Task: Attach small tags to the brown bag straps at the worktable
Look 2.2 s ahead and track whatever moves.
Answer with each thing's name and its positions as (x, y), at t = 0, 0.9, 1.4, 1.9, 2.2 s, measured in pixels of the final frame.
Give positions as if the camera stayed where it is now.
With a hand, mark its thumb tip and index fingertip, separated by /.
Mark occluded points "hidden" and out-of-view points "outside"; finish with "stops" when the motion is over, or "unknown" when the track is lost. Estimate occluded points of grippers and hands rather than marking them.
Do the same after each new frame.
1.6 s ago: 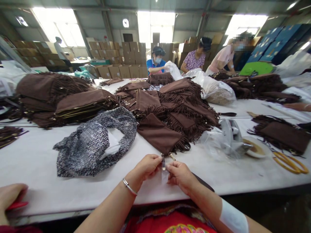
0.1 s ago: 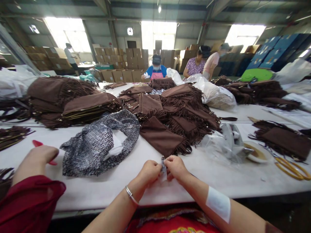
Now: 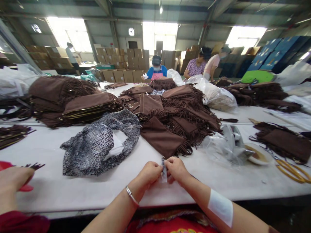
small clear plastic sleeve: (164, 172) (161, 160) (161, 161) (165, 160) (164, 161)
left hand: (162, 167)/(162, 174) (161, 159)/(160, 167) (160, 164)/(158, 163) (166, 159)/(166, 164) (165, 160)/(165, 164)
right hand: (166, 162)/(165, 166) (166, 159)/(159, 155) (164, 159)/(162, 159) (169, 158)/(167, 159) (172, 157)/(166, 154)

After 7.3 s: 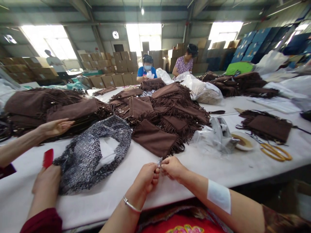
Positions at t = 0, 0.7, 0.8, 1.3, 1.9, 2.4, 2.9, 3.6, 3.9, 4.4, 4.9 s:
small clear plastic sleeve: (159, 166) (159, 162) (158, 163) (155, 163) (157, 166) (156, 165) (144, 162) stops
translucent plastic sleeve: hidden hidden hidden hidden hidden hidden hidden hidden (104, 147) (104, 149) (128, 158)
left hand: (159, 167)/(158, 168) (156, 168)/(160, 173) (156, 169)/(160, 172) (154, 169)/(157, 172) (157, 169)/(157, 170) (153, 169)/(154, 172) (165, 170)/(165, 178) (155, 166)/(156, 174) (111, 154)/(112, 149) (97, 145)/(99, 148) unknown
right hand: (162, 169)/(162, 170) (162, 160)/(158, 160) (160, 162)/(150, 159) (156, 161)/(146, 162) (162, 166)/(157, 165) (176, 168)/(168, 162) (188, 188)/(183, 175) (156, 157)/(155, 148) (160, 165)/(158, 151) (164, 165)/(162, 159) (166, 161)/(164, 158)

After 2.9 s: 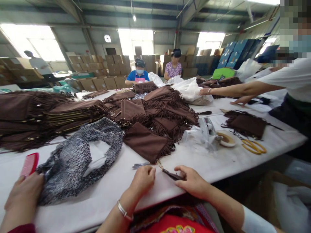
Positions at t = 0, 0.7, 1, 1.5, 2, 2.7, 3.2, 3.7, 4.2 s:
translucent plastic sleeve: hidden hidden (93, 150) (93, 153) (118, 161) (159, 174) (159, 177) (104, 159) (94, 161)
left hand: (156, 170)/(156, 178) (145, 166)/(146, 174) (100, 158)/(102, 153) (86, 149)/(88, 152) unknown
right hand: (177, 186)/(173, 174) (147, 158)/(146, 149) (151, 166)/(149, 153) (155, 165)/(153, 160) (157, 161)/(155, 159) (158, 166)/(160, 167) (158, 167)/(160, 168) (154, 168)/(153, 168) (157, 170)/(156, 169)

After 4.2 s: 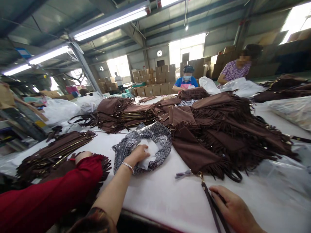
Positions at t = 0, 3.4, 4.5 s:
left hand: (149, 155)/(148, 149) (140, 151)/(143, 152) (143, 148)/(143, 150)

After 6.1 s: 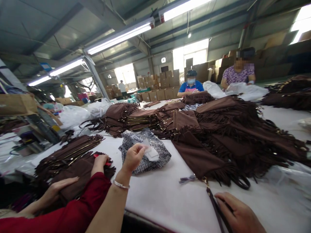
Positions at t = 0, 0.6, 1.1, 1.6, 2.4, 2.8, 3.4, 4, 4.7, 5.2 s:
brown fringed pouch with wrist strap: (201, 159) (204, 159) (207, 157) (204, 154) (202, 154) (207, 154) (208, 157) (206, 156) stops
long translucent plastic sleeve: (147, 148) (163, 172) outside outside outside outside outside outside outside outside
left hand: (145, 148)/(145, 150) (165, 165)/(162, 165) (227, 228)/outside (222, 215)/(213, 219) (248, 208)/(231, 206) (239, 194)/(230, 190) outside (242, 211)/(236, 207) (238, 216)/(234, 213) (237, 209)/(236, 217)
right hand: (217, 201)/(215, 198) (219, 212)/(223, 217) (227, 190)/(230, 193) (232, 199)/(231, 196) outside outside outside outside (245, 232)/outside (245, 230)/outside

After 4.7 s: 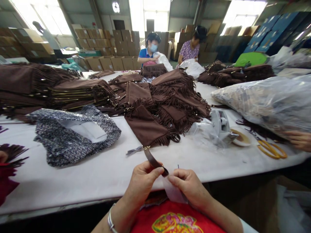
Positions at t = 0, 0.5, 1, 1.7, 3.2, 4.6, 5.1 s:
long translucent plastic sleeve: (174, 190) (176, 191) (178, 184) (177, 185) (159, 182) (161, 189) (159, 188)
right hand: (168, 177)/(170, 185) (168, 176)/(167, 180) (169, 162)/(173, 168) (161, 156)/(163, 160) (153, 158)/(149, 151) (150, 153)/(150, 153) (153, 156)/(148, 147)

